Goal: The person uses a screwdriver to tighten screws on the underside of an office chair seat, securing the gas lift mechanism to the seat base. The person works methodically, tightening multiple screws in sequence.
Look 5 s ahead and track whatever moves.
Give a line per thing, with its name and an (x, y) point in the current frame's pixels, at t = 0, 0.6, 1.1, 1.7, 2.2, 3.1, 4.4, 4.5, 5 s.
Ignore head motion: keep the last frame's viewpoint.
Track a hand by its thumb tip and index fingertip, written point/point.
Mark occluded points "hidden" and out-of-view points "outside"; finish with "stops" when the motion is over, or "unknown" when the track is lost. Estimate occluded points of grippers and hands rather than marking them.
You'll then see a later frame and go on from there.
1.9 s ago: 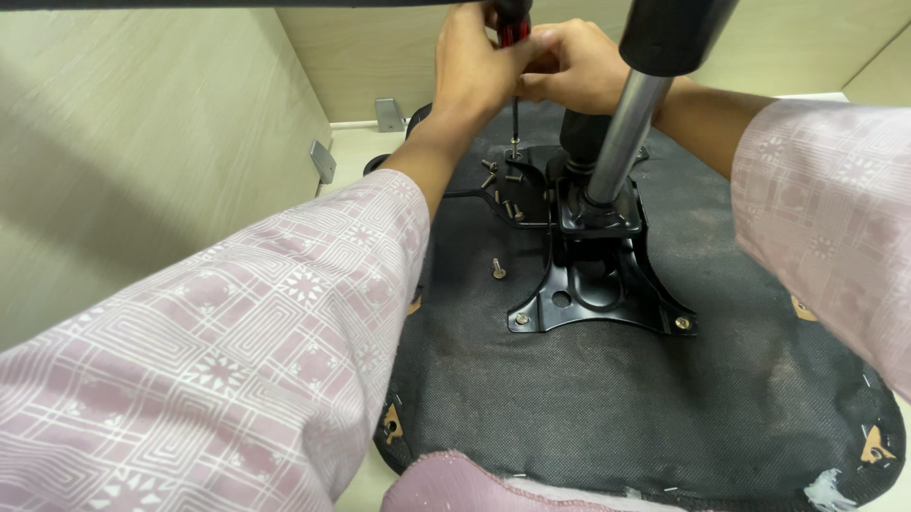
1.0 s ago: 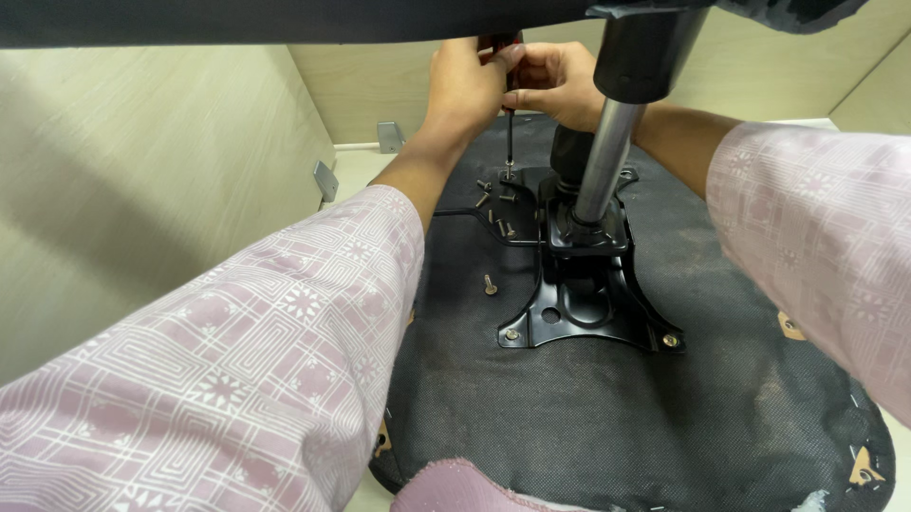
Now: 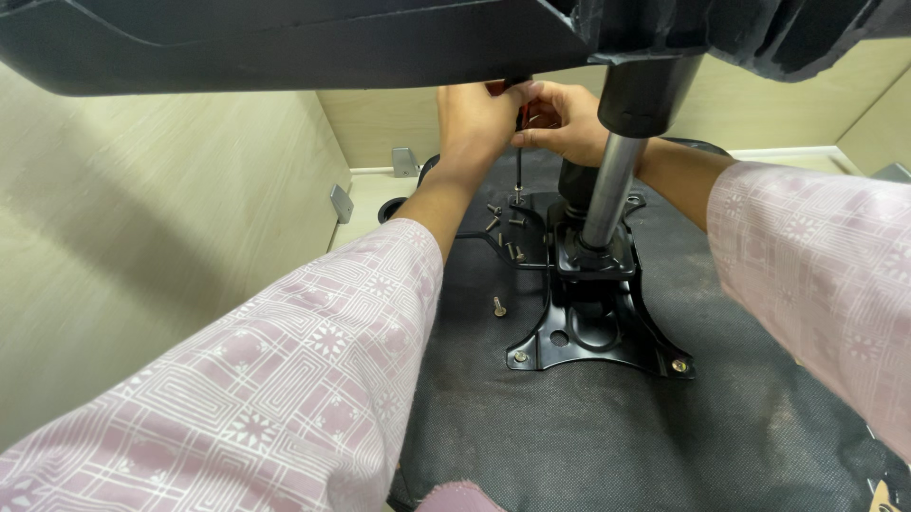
left hand: (535, 85)/(517, 88) (548, 86)/(530, 90) (544, 82)/(537, 70) (553, 97)/(508, 88) (534, 89)/(521, 77) (554, 109)/(523, 92) (549, 110)/(519, 91) (547, 111)/(518, 107) (549, 113)/(513, 98)
right hand: (517, 139)/(510, 112) (524, 138)/(517, 115) (525, 134)/(513, 117) (521, 135)/(515, 116) (522, 130)/(515, 111) (528, 133)/(522, 102) (524, 138)/(521, 95) (523, 140)/(523, 89) (532, 133)/(529, 86)

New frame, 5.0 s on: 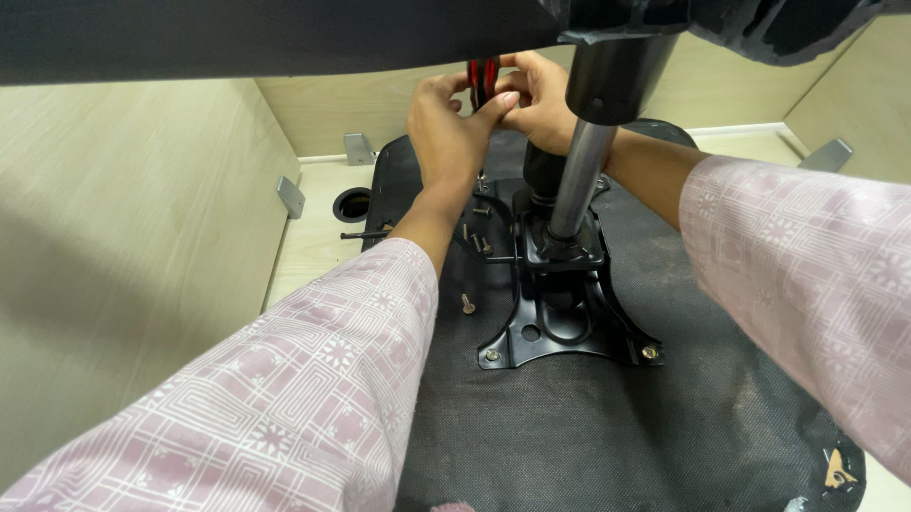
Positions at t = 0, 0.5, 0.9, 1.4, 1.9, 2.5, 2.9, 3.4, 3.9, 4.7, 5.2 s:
red-handled screwdriver: (483, 90) (489, 82) (486, 88) (479, 99) (479, 106) (479, 112) (482, 128) (481, 124) (477, 120) (473, 112) (470, 95)
left hand: (510, 97)/(470, 80) (495, 91)/(483, 66) (500, 85)/(476, 68) (510, 97)/(469, 85) (477, 92)/(473, 94) (485, 86)/(474, 81) (500, 87)/(476, 94) (479, 91)/(472, 94) (485, 88)/(472, 88) (482, 90)/(471, 78) (476, 95)/(461, 78)
right hand: (492, 118)/(486, 66) (485, 108)/(476, 70) (487, 110)/(473, 87) (488, 120)/(473, 82) (483, 107)/(486, 94) (479, 106)/(478, 88) (478, 121)/(470, 102) (474, 117)/(473, 94) (475, 118)/(480, 93) (472, 119)/(466, 95) (473, 121)/(460, 89)

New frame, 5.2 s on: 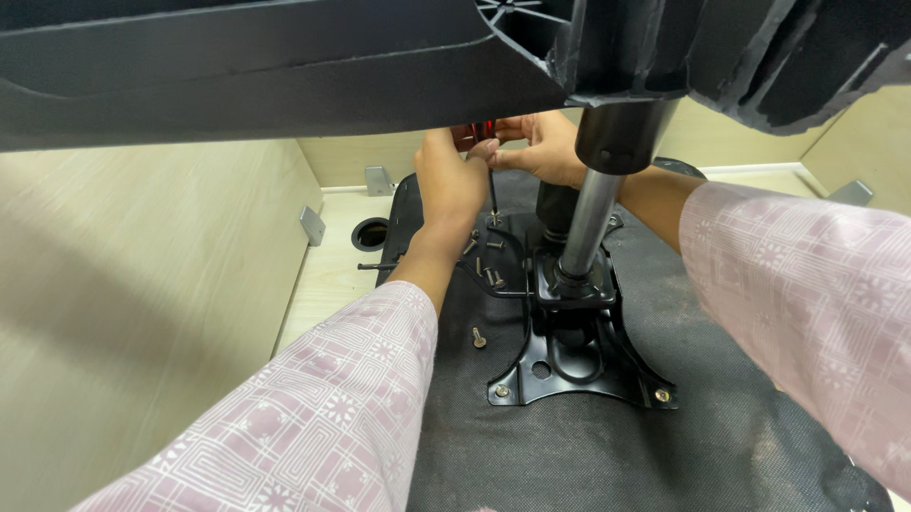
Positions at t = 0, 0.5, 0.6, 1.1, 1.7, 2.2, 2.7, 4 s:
red-handled screwdriver: (485, 139) (489, 132) (490, 131) (485, 129) (494, 157) (497, 132) (496, 137) (490, 138)
left hand: (491, 140)/(477, 124) (501, 134)/(484, 126) (499, 133)/(482, 121) (509, 117)/(479, 127) (497, 123)/(495, 131) (521, 121)/(501, 128) (527, 126)/(495, 126) (511, 133)/(477, 132)
right hand: (488, 164)/(476, 133) (487, 162)/(469, 135) (488, 163)/(470, 138) (491, 167)/(475, 144) (493, 158)/(483, 142) (493, 154)/(493, 130) (495, 153)/(487, 139) (495, 146)/(487, 131)

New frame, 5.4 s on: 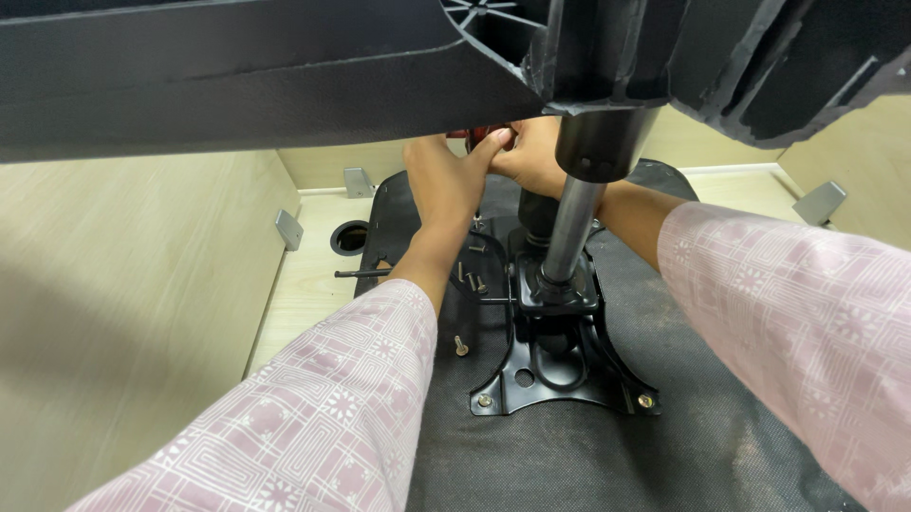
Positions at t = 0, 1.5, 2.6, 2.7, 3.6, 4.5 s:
red-handled screwdriver: (478, 139) (485, 131) (483, 132) (483, 132) (478, 131) (481, 186)
left hand: (503, 133)/(477, 133) (510, 123)/(490, 119) (518, 123)/(478, 115) (513, 124)/(482, 113) (501, 117)/(471, 109) (503, 115)/(480, 127)
right hand: (472, 159)/(479, 138) (485, 146)/(484, 135) (487, 152)/(512, 165) (496, 148)/(507, 158) (473, 150)/(475, 129) (476, 155)/(492, 137)

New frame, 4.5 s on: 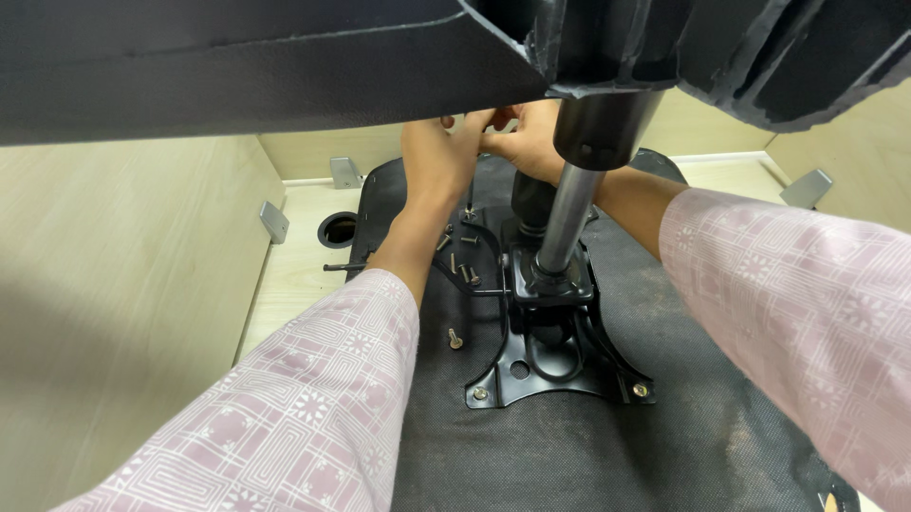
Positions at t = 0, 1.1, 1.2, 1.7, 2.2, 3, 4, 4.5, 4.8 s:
red-handled screwdriver: (471, 178) (462, 126) (463, 126) (474, 127) (475, 132) (470, 124) stops
left hand: (493, 104)/(469, 116) (483, 106)/(457, 106) (497, 111)/(460, 112) (492, 123)/(465, 121) (474, 117)/(465, 114) (479, 123)/(460, 117) (481, 123)/(448, 128) (487, 127)/(458, 129) (476, 126)/(457, 128)
right hand: (465, 146)/(482, 126) (459, 138)/(465, 122) (469, 150)/(494, 141) (471, 149)/(472, 122) (471, 148)/(457, 119) (465, 151)/(479, 130) (458, 151)/(461, 122) (462, 153)/(468, 137) (465, 153)/(474, 124)

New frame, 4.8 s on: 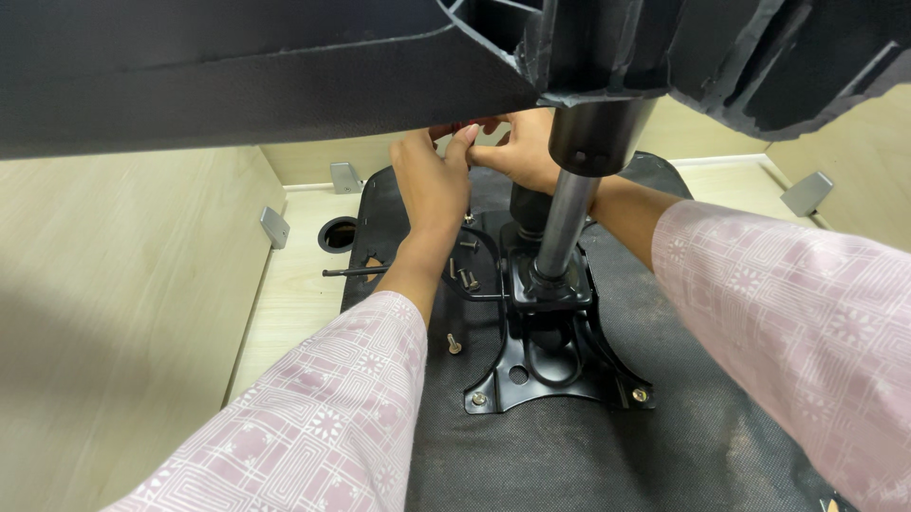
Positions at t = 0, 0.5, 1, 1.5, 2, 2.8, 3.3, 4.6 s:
left hand: (475, 131)/(456, 133) (474, 133)/(453, 125) (486, 134)/(454, 133) (485, 134)/(455, 132) (498, 118)/(458, 105) (468, 118)/(467, 120) (460, 117)/(461, 121) (483, 111)/(466, 105)
right hand: (464, 157)/(473, 129) (455, 158)/(454, 127) (457, 160)/(464, 134) (460, 156)/(460, 130) (488, 145)/(499, 150) (468, 147)/(470, 135) (467, 146)/(476, 133) (468, 153)/(478, 136)

